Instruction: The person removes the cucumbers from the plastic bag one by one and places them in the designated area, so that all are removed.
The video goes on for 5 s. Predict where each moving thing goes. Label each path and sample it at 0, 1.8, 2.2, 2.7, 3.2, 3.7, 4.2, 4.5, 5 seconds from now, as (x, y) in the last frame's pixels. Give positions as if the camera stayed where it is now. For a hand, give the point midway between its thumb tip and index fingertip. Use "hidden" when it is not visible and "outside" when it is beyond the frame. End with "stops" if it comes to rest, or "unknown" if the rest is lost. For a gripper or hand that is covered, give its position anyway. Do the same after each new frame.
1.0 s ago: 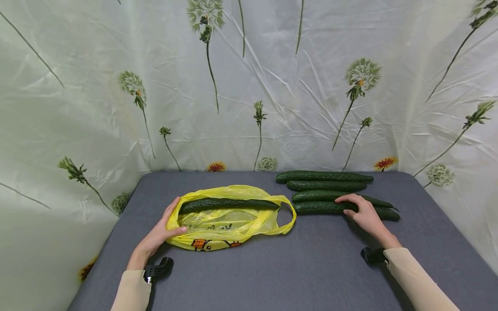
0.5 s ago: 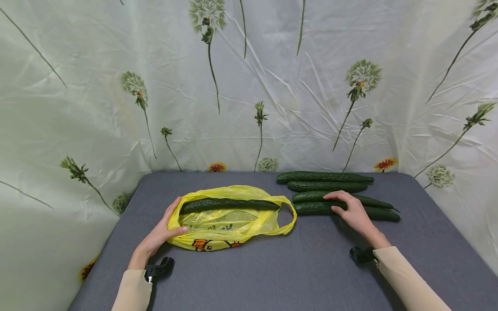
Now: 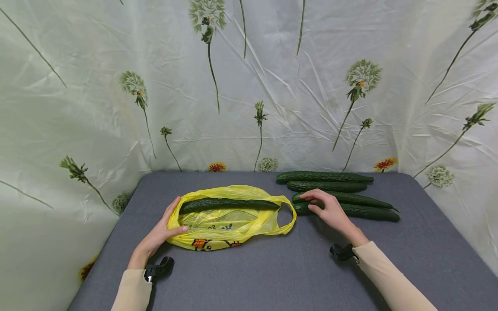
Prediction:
right hand: (303, 202) (243, 212) (241, 207) (239, 203) (233, 202) (228, 203) stops

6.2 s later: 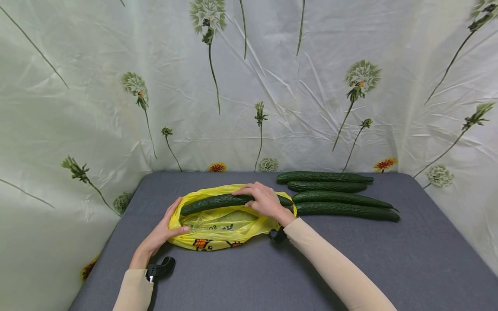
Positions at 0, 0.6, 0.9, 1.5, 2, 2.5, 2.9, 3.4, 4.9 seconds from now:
long dark green cucumber: (236, 200) (247, 201) (252, 201) (261, 202) (271, 203) (278, 206) (286, 207) (295, 209) (320, 213)
right hand: (237, 200) (247, 201) (252, 201) (260, 203) (271, 204) (279, 207) (287, 208) (296, 211) (320, 215)

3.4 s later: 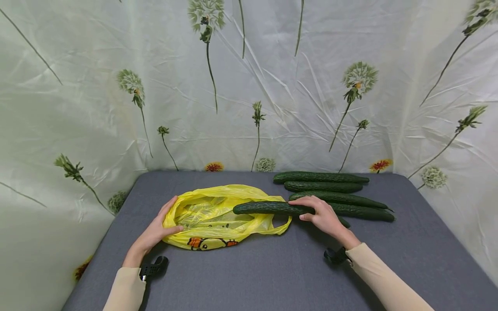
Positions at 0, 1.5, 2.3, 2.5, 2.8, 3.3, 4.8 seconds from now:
long dark green cucumber: (292, 209) (317, 213) (330, 214) (333, 214) (338, 215) (347, 218) hidden
right hand: (293, 211) (317, 215) (331, 216) (334, 216) (338, 217) (346, 220) unknown

